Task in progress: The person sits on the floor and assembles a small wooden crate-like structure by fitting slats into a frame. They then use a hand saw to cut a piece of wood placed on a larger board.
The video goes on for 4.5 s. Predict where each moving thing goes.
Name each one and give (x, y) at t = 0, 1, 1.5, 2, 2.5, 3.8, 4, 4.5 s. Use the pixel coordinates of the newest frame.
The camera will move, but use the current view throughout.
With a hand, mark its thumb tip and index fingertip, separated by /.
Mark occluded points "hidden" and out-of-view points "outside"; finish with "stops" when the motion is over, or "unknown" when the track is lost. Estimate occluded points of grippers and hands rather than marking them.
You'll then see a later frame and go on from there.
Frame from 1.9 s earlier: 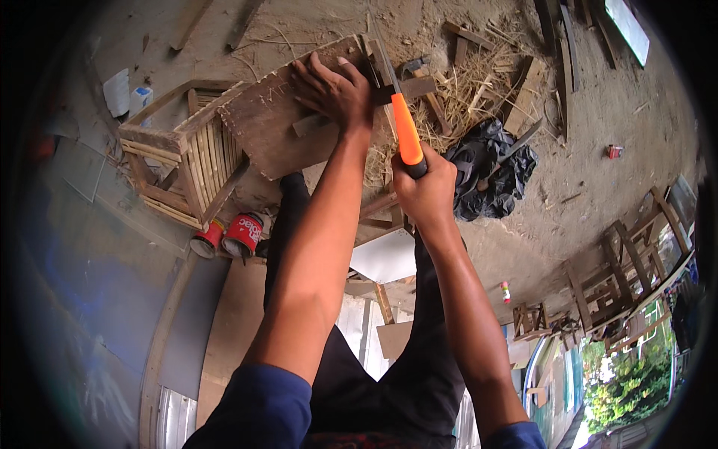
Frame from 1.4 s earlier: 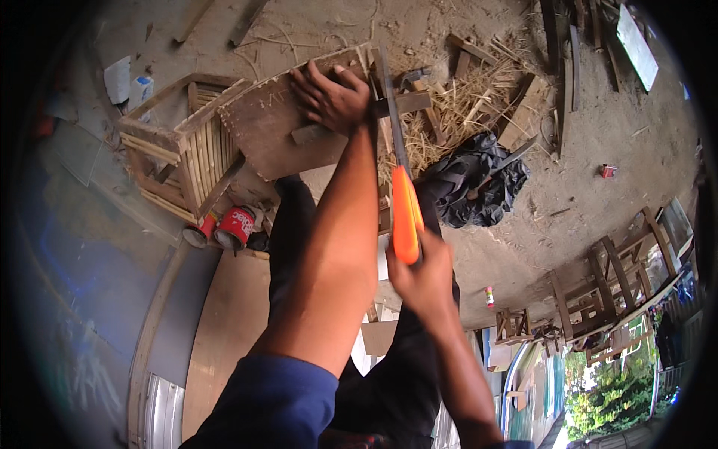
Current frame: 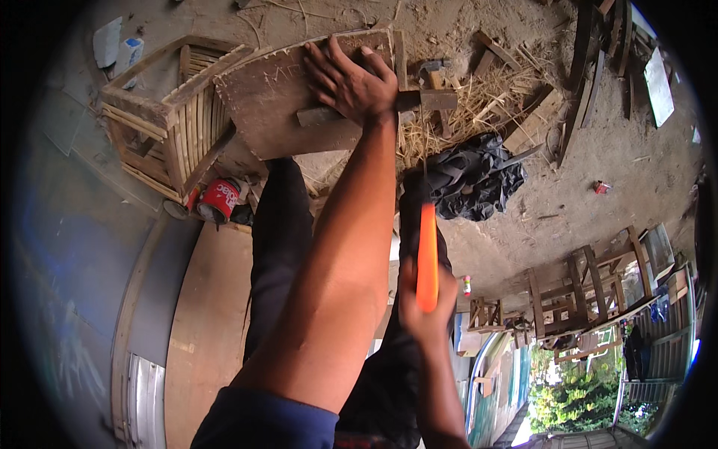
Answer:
hand saw with orange handle: (427, 209) (423, 265) (427, 181) (424, 124) (429, 102) (438, 183) (425, 194) (411, 199)
left hand: (367, 51)/(330, 37) (362, 51)/(325, 37) (365, 50)/(328, 37) (365, 51)/(330, 38) (373, 52)/(334, 39) (364, 38)/(324, 33) (370, 41)/(330, 28) (379, 50)/(345, 32)
right hand: (404, 277)/(407, 275) (408, 320)/(411, 330) (409, 247)/(410, 243) (416, 204)/(416, 209) (416, 168)/(418, 176) (420, 244)/(432, 247) (398, 254)/(419, 245) (387, 242)/(407, 244)

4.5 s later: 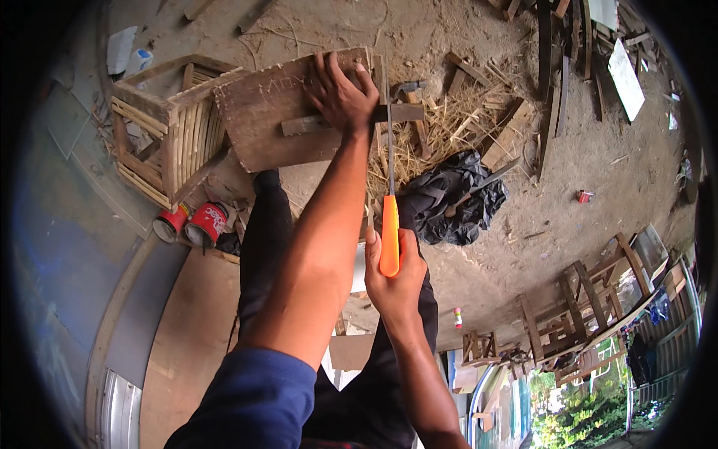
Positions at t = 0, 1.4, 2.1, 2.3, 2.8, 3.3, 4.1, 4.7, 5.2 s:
hand saw with orange handle: (390, 189) (400, 162) (406, 231) (397, 165) (389, 138) (414, 265) (412, 263) (395, 208) (405, 183)
right hand: (369, 232)/(389, 235) (391, 221)/(395, 213) (389, 262)/(399, 261) (381, 216)/(393, 212) (378, 181)/(387, 184) (401, 308)/(409, 302) (398, 311)/(407, 308) (381, 251)/(392, 242) (403, 225)/(408, 226)

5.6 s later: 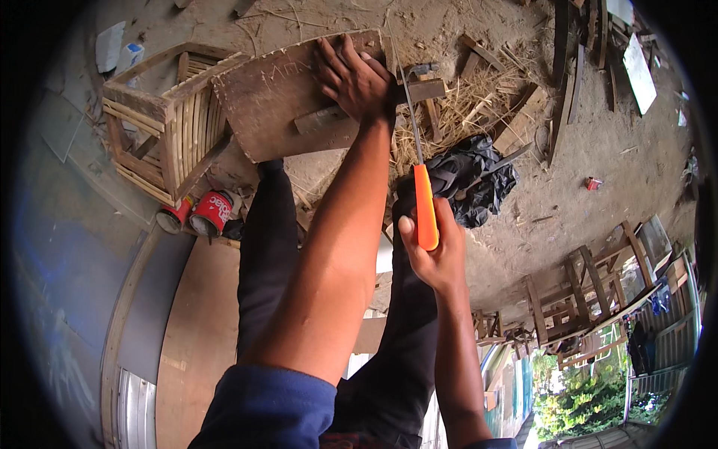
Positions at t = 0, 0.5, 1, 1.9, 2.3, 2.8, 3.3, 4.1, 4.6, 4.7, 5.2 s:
hand saw with orange handle: (420, 164) (397, 172) (412, 195) (395, 164) (400, 174) (417, 175) (394, 174) (406, 218) (404, 180) (407, 176) (416, 182)
right hand: (405, 218)/(420, 213) (378, 221)/(389, 227) (394, 250)/(398, 266) (372, 226)/(377, 226) (384, 223)/(396, 224) (401, 246)/(411, 234) (377, 259)/(387, 246) (391, 288)/(397, 282) (390, 237)/(394, 235) (394, 235)/(400, 235) (404, 237)/(407, 249)

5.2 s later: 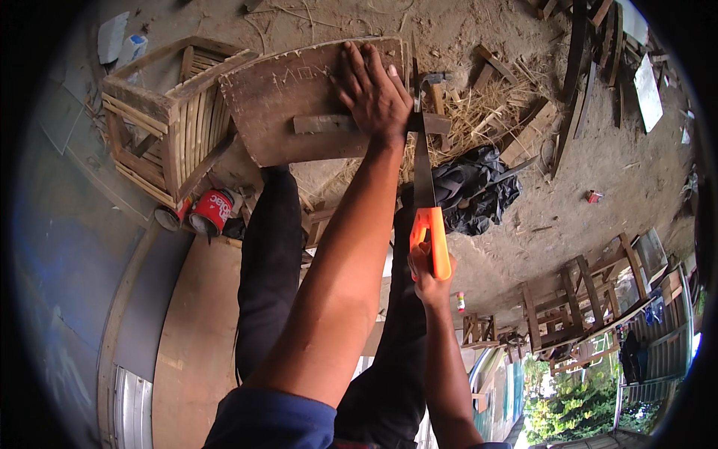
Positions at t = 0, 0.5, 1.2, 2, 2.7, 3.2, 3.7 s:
hand saw with orange handle: (425, 195) (424, 181) (422, 141) (419, 273) (401, 219) (402, 185) (409, 265)
right hand: (412, 250)/(414, 262) (403, 250)/(409, 241) (404, 202)/(403, 199) (401, 318)/(401, 315) (382, 273)/(385, 275) (382, 228)/(387, 224) (387, 325)/(391, 318)

